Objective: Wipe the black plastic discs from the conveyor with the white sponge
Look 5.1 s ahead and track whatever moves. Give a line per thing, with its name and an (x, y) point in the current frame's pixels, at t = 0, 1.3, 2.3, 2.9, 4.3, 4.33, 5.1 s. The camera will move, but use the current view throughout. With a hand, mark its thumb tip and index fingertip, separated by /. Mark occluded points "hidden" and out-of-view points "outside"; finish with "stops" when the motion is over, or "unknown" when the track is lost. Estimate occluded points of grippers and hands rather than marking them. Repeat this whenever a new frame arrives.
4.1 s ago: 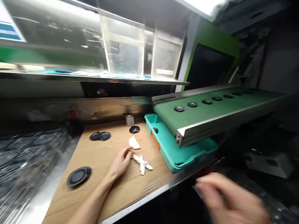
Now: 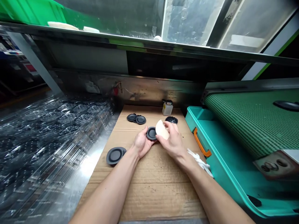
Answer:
white half-round sponge: (162, 129) (157, 127) (171, 125) (171, 130) (168, 131) (168, 131) (166, 142)
left hand: (148, 126)/(156, 127) (149, 128)/(157, 127) (152, 129)/(160, 131) (148, 129)/(157, 127) (142, 127)/(150, 125) stops
right hand: (160, 135)/(164, 123) (155, 130)/(157, 130) (167, 125)/(169, 121) (171, 127)/(171, 125) (168, 129)/(169, 127) (168, 129)/(169, 127) (171, 134)/(170, 132)

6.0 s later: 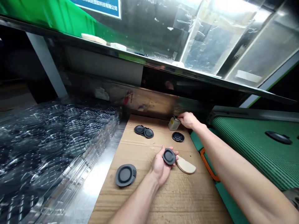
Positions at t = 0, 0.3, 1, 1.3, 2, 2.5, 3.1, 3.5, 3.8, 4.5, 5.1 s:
white half-round sponge: (186, 166) (186, 166) (186, 166) (186, 166) (186, 166) (186, 166) (186, 166) (186, 166) (187, 164) (188, 161) (177, 151)
twisted white cloth: (179, 118) (180, 116) (167, 154) (169, 155) (173, 154) (170, 160) (173, 151) (175, 151) (181, 149) (216, 174) (216, 174)
black plastic disc: (169, 157) (167, 155) (166, 152) (168, 154) (168, 154) (166, 155) (168, 155) (168, 153) (163, 149) (159, 147) (164, 154)
left hand: (165, 146)/(172, 148) (162, 146)/(170, 146) (164, 146)/(171, 146) (165, 146)/(172, 148) (165, 146)/(174, 147) (165, 147)/(172, 148) (165, 147)/(171, 148) (164, 146)/(171, 146) (159, 143)/(166, 142) (154, 142)/(162, 141) (164, 146)/(171, 144)
right hand: (180, 118)/(178, 118) (181, 116)/(179, 117) (169, 158)/(164, 158) (170, 159)/(165, 160) (171, 159)/(165, 159) (170, 159)/(165, 160) (171, 153)/(165, 152) (171, 155)/(166, 155) (179, 150)/(176, 151) (182, 163)/(178, 156) (168, 156)/(164, 152)

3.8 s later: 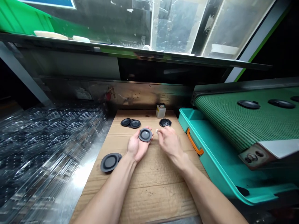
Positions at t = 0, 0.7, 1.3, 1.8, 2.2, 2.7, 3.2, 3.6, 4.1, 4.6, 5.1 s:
white half-round sponge: (173, 145) (163, 139) (150, 131) (163, 128) (161, 130) (147, 135) (148, 137) (159, 129) (167, 130) (149, 136) (155, 140)
twisted white cloth: (157, 131) (190, 146) stops
black plastic disc: (145, 135) (141, 134) (146, 139) (151, 138) (148, 136) (144, 139) (146, 138) (150, 138) (157, 138) (136, 126) (123, 119)
left hand: (141, 130)/(148, 127) (137, 130)/(144, 128) (145, 132)/(153, 129) (147, 132)/(155, 129) (143, 130)/(150, 125) (146, 132)/(154, 129) (145, 131)/(151, 128) (149, 131)/(152, 127) (165, 143)/(148, 121) (146, 132)/(150, 130) (128, 117)/(125, 113)
right hand: (161, 133)/(159, 135) (163, 144)/(160, 139) (148, 139)/(145, 137) (161, 132)/(163, 125) (163, 131)/(164, 123) (151, 136)/(151, 131) (151, 136)/(154, 132) (159, 131)/(163, 130) (167, 127)/(169, 127) (151, 138)/(152, 131) (157, 138)/(158, 140)

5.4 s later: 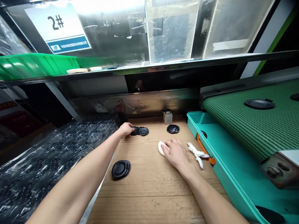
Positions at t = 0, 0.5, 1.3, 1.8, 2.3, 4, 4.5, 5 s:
black plastic disc: (134, 130) (133, 133) (142, 135) (142, 144) hidden hidden hidden hidden
small stack of black plastic discs: (134, 132) (134, 134) (144, 136) (144, 145) (140, 135) hidden hidden outside
black plastic disc: (143, 131) (143, 131) (143, 131) (143, 131) (150, 132) hidden hidden hidden
left hand: (137, 130)/(134, 128) (139, 135)/(139, 128) (153, 135)/(148, 127) (153, 142)/(146, 126) (148, 145)/(145, 137) unknown
right hand: (163, 146)/(165, 148) (164, 146)/(165, 147) (165, 145)/(166, 146) (163, 138)/(161, 132) (149, 137)/(146, 127) outside outside unknown

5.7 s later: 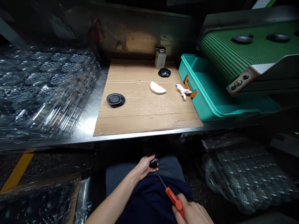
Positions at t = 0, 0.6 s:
orange air blow gun: (184, 192) (177, 190)
left hand: (155, 155)/(157, 154) (158, 170)/(157, 157)

